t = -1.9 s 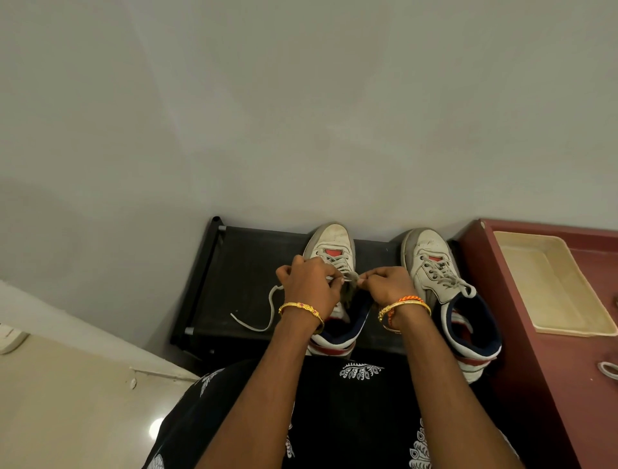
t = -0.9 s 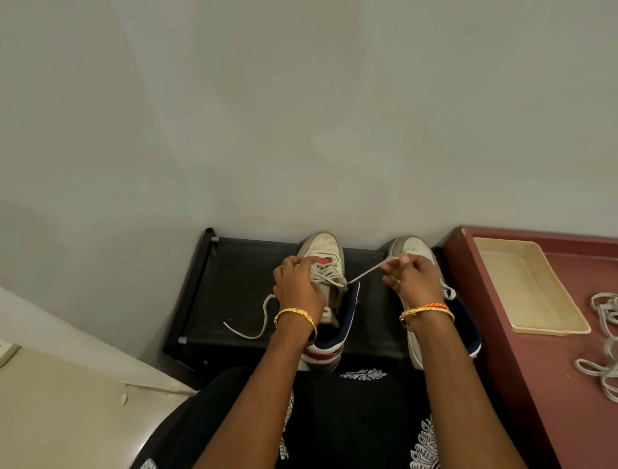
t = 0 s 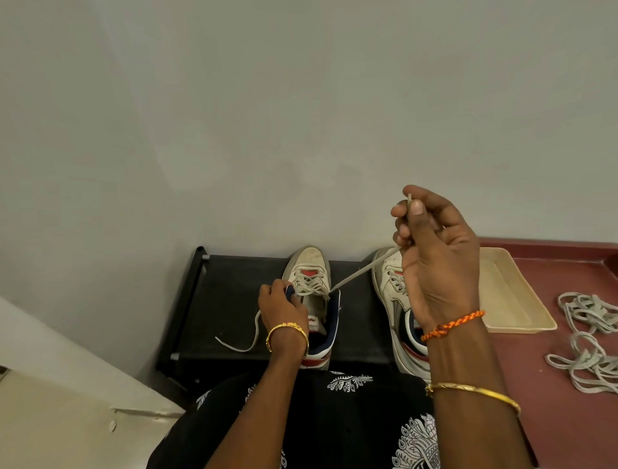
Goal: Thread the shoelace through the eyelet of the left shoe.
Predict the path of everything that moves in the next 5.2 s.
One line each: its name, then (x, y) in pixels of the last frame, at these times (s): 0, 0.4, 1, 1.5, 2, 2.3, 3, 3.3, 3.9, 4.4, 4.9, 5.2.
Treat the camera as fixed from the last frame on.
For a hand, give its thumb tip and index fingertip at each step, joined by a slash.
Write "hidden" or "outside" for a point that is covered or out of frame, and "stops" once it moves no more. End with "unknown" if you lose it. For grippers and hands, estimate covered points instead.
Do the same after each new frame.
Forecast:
white sneaker (left shoe): (312, 308) (311, 308) (307, 310) (307, 310) (303, 308) (303, 309) (304, 311) (305, 311) (305, 310) stops
white shoelace: (333, 288) (333, 288) (321, 287) (313, 286) (298, 289) (295, 288) (277, 291) (282, 292) (281, 289) (282, 287) (284, 284) (302, 264)
left hand: (294, 293)/(288, 284) (297, 288)/(288, 284) (276, 278)/(281, 286) (286, 289)/(283, 292) (284, 290)/(284, 294) (279, 290)/(284, 292) (184, 272)/(183, 268) (232, 274)/(235, 274) (251, 272)/(249, 273) (250, 289)/(258, 288) (280, 267)/(285, 278) (306, 232)/(322, 235)
right hand: (416, 199)/(409, 188) (388, 208)/(386, 202) (397, 215)/(396, 210) (328, 280)/(329, 273) (298, 291)/(299, 287) (296, 290)/(297, 287) (317, 308)/(339, 283) (314, 305)/(327, 298) (331, 295)/(328, 283) (325, 297)/(322, 281) (325, 287)/(321, 278) (294, 265)/(286, 260)

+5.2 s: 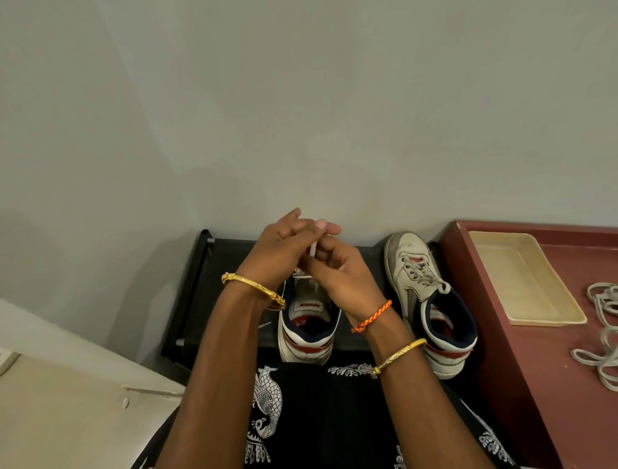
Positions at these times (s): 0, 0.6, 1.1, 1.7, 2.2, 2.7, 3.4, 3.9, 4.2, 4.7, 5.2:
white shoelace: (312, 251) (303, 252) (311, 263) (312, 266) (313, 266) (316, 266) (338, 278) (317, 278) (317, 276) (314, 272) (315, 227)
left hand: (316, 217)/(334, 220) (285, 222)/(301, 225) (306, 250)/(265, 217) (326, 273)/(327, 271) (331, 277)/(332, 277) (337, 273)/(333, 268) (310, 285)/(296, 272) (280, 267)/(285, 280) (268, 262)/(272, 274) (285, 225)/(288, 236) (321, 178)/(330, 195)
right hand: (302, 253)/(294, 247) (304, 272)/(303, 252) (338, 264)/(324, 254) (336, 283)/(345, 283) (345, 289)/(345, 285) (351, 284)/(348, 282) (420, 205)/(420, 210) (357, 283)/(351, 289) (369, 276)/(362, 283) (352, 219)/(346, 224) (337, 155)/(333, 142)

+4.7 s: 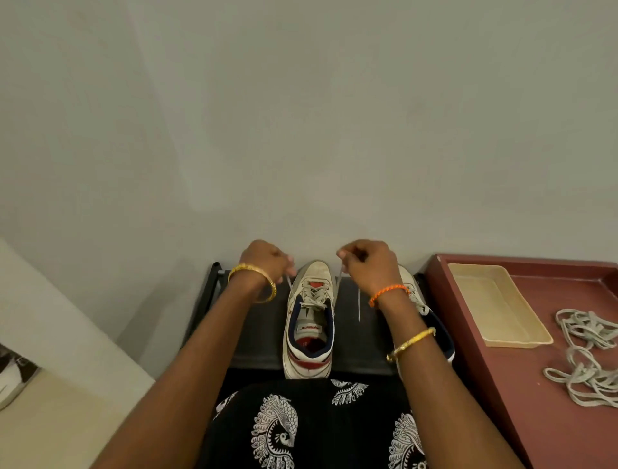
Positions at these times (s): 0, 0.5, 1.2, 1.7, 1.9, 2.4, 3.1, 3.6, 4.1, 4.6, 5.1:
white shoelace: (314, 295) (314, 256) (314, 267) (311, 269) (309, 259) (312, 254) (310, 257) (313, 280) (313, 297) stops
left hand: (289, 256)/(292, 265) (319, 219)/(325, 232) (303, 227)/(321, 234) (298, 229)/(311, 235) (287, 220)/(301, 232) (320, 219)/(311, 219) (307, 218)/(309, 224) (232, 266)/(243, 278) (250, 302)/(246, 297) (302, 288)/(300, 295) (286, 301)/(285, 309)
right hand: (344, 251)/(339, 255) (330, 204)/(327, 195) (313, 223)/(314, 221) (317, 221)/(311, 222) (315, 212)/(312, 215) (316, 195)/(316, 195) (317, 210)/(317, 219) (394, 270)/(394, 274) (396, 297)/(401, 288) (335, 300)/(335, 295) (348, 306)/(350, 311)

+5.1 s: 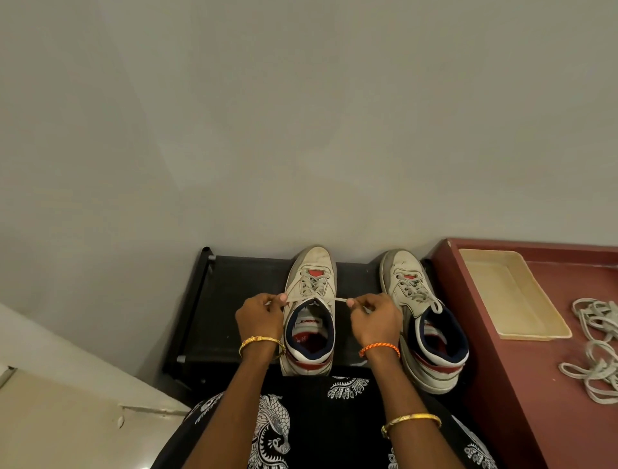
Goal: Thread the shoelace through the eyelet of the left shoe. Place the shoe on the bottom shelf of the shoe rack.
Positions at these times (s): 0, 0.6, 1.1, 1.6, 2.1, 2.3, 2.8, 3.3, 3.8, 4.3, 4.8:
white sneaker (right shoe): (425, 319) (425, 319) (425, 319) (425, 319) (425, 319) (425, 319) (425, 319) (425, 319) (419, 316) (415, 306) (366, 294)
white shoelace: (315, 292) (318, 284) (315, 280) (317, 284) (318, 281) (308, 280) (307, 286) (315, 288) stops
left hand: (282, 293)/(281, 301) (312, 276)/(320, 274) (322, 280)/(316, 264) (317, 284)/(319, 269) (309, 274)/(307, 279) (307, 281)/(302, 290) (306, 276)/(299, 282) (307, 272)/(299, 281) (319, 286)/(297, 294) (335, 341)/(323, 325) (333, 345)/(327, 324)
right hand: (351, 299)/(353, 305) (323, 276)/(317, 270) (319, 282)/(316, 273) (320, 281)/(315, 278) (331, 264)/(326, 269) (309, 272)/(320, 282) (314, 293)/(324, 309) (317, 307)/(325, 321) (427, 314)/(441, 322) (408, 348)/(417, 341) (351, 351)/(362, 346)

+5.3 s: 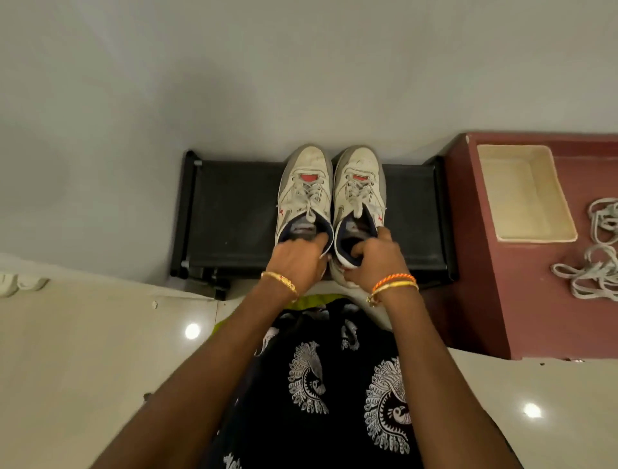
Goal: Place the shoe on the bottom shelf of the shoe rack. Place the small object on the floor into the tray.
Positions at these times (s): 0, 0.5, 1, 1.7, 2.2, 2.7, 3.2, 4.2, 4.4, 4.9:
white sneaker (left shoe): (305, 206) (304, 220) (292, 280) (299, 321) (293, 281) (297, 269) (298, 273) (283, 275) stops
white sneaker (right shoe): (358, 210) (359, 225) (375, 284) (350, 328) (339, 286) (339, 275) (341, 277) (333, 269) stops
white shoelace: (306, 194) (302, 196) (300, 249) (297, 311) (292, 273) hidden hidden hidden hidden hidden
left hand: (329, 250)/(325, 232) (328, 243)/(322, 229) (332, 271)/(307, 269) (323, 355)/(317, 340) (309, 326)/(309, 310) (317, 300)/(315, 283) (321, 283)/(314, 281) (158, 386)/(164, 386) (158, 415)/(161, 409) (201, 413)/(187, 411)
right hand: (345, 268)/(351, 255) (347, 261)/(354, 242) (365, 281)/(376, 258) (343, 371)/(355, 356) (338, 319)/(337, 308) (336, 298)/(338, 289) (332, 300)/(333, 287) (173, 361)/(176, 364) (158, 378)/(161, 381) (150, 388)/(143, 391)

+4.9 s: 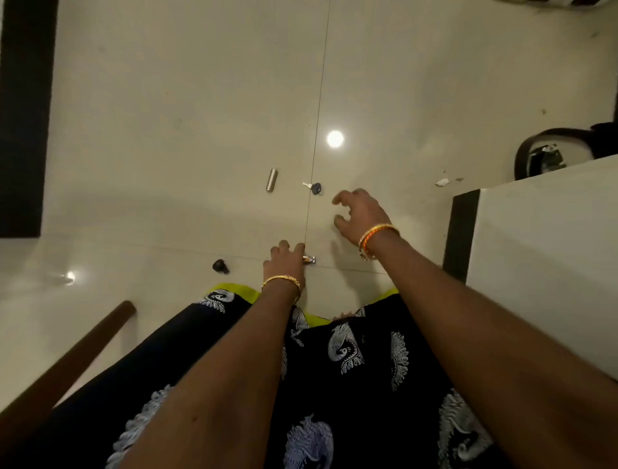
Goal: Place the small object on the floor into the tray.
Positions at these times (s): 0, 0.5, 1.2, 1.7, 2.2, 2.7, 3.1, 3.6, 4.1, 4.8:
small key with black head: (314, 188) (324, 201) (407, 318) outside hidden outside outside outside outside hidden
silver and orange nail clipper: (307, 259) (300, 247) (387, 362) outside hidden hidden outside outside outside hidden
left hand: (296, 274)/(298, 249) (300, 252)/(290, 249) (374, 290)/(374, 313) outside unknown
right hand: (337, 215)/(332, 200) (335, 211)/(324, 206) (414, 309)/(398, 309) outside unknown

